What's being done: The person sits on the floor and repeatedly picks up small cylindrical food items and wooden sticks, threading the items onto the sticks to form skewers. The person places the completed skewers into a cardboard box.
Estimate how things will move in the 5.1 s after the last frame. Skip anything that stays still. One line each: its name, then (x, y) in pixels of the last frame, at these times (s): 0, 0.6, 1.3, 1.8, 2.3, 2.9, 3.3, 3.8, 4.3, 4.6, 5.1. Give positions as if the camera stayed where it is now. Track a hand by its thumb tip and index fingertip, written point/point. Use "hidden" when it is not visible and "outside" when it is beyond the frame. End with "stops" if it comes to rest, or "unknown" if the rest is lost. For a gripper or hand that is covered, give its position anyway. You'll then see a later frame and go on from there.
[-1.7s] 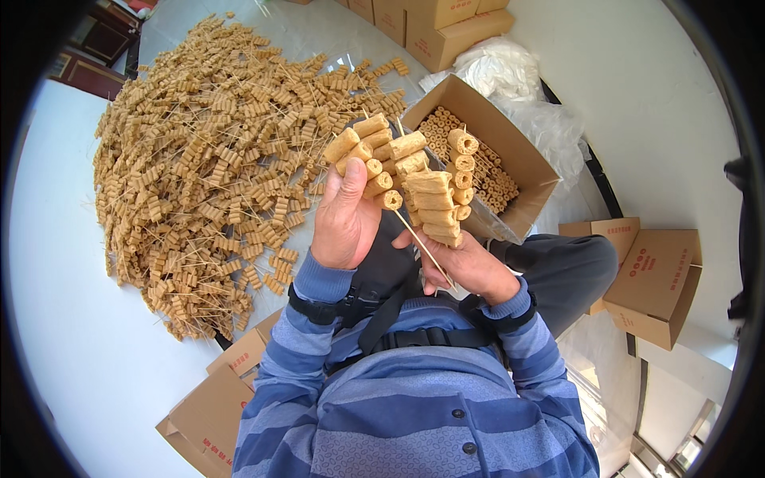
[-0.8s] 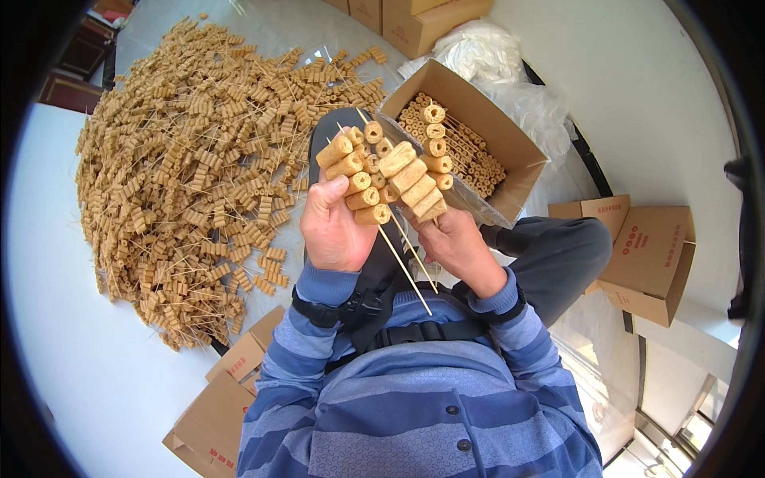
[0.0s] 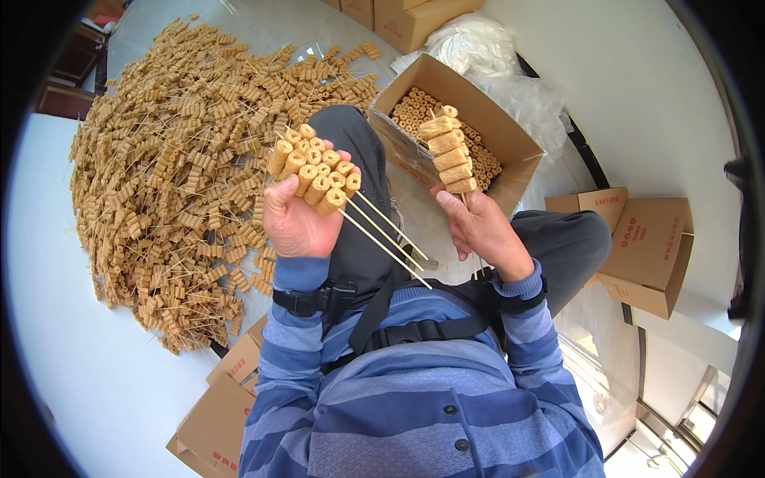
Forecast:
bundle of food roll skewers: (313, 170) (353, 182) (354, 180) (349, 178) (384, 181) (417, 161) (500, 142) (468, 191) (465, 193) (461, 196) (478, 183)
small bunch of food roll skewers: (448, 151) (419, 162) (417, 185) (442, 159) (426, 173) (457, 162) hidden hidden hidden hidden hidden
left hand: (289, 180)/(315, 133) (320, 190)/(358, 140) (321, 193)/(361, 144) (316, 198)/(356, 139) (352, 197)/(385, 147) (402, 156)/(428, 108) (489, 159)/(510, 118) (458, 203)/(486, 187) (461, 202)/(482, 178) (460, 191)/(472, 182) (495, 171)/(501, 156)
right hand: (440, 199)/(434, 203) (426, 206)/(405, 228) (409, 221)/(394, 240) (432, 194)/(433, 201) (426, 207)/(430, 206) (430, 223)/(427, 216) (538, 214)/(529, 206) (548, 217)/(549, 199) (544, 216)/(546, 198) (543, 213)/(544, 196) (534, 206)/(533, 198)

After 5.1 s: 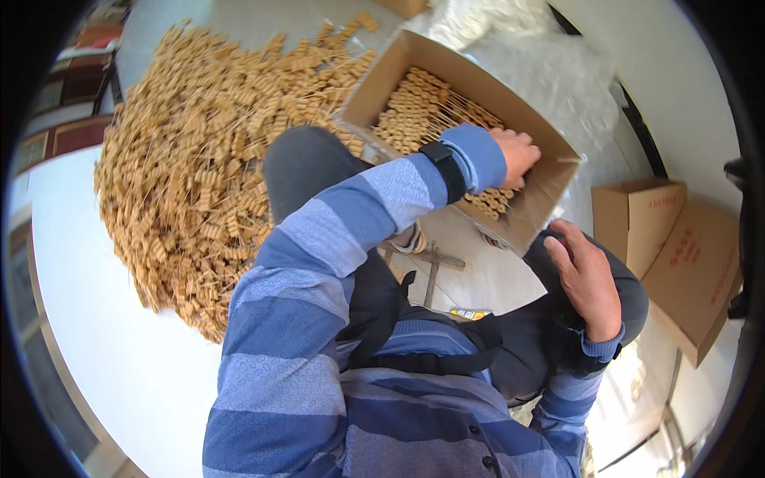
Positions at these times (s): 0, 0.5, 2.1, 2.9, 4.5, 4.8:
loose bunch of food roll skewers: hidden hidden hidden (176, 201) (233, 225) (254, 191)
single food roll skewer: hidden hidden hidden (219, 291) (290, 365) (297, 348)
left hand: (514, 179)/(524, 156) (249, 215)/(246, 210) (308, 144)/(303, 148) (178, 254)/(203, 258) (268, 326)/(278, 297) (276, 313)/(289, 292)
right hand: (553, 244)/(557, 227) (498, 232)/(491, 217) (443, 218)/(446, 211) (219, 264)/(239, 244) (246, 291)/(246, 260) (258, 256)/(261, 234)

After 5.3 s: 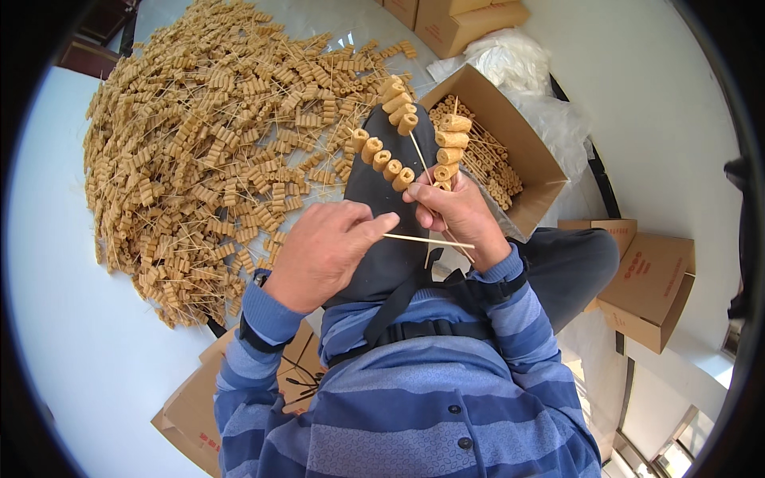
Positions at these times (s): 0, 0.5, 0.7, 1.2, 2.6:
loose bunch of food roll skewers: (412, 143) (424, 177) (425, 176) (441, 170) (436, 183)
single food roll skewer: (380, 234) (372, 218) (375, 211) (366, 203) (327, 182)
left hand: (368, 242)/(387, 224) (393, 248)/(410, 243) (401, 232)/(415, 227) (337, 206)/(351, 190) (303, 164)/(336, 137)
right hand: (415, 189)/(418, 188) (425, 236)/(422, 221) (424, 240)/(421, 229) (425, 231)/(432, 224) (435, 271)/(443, 250)

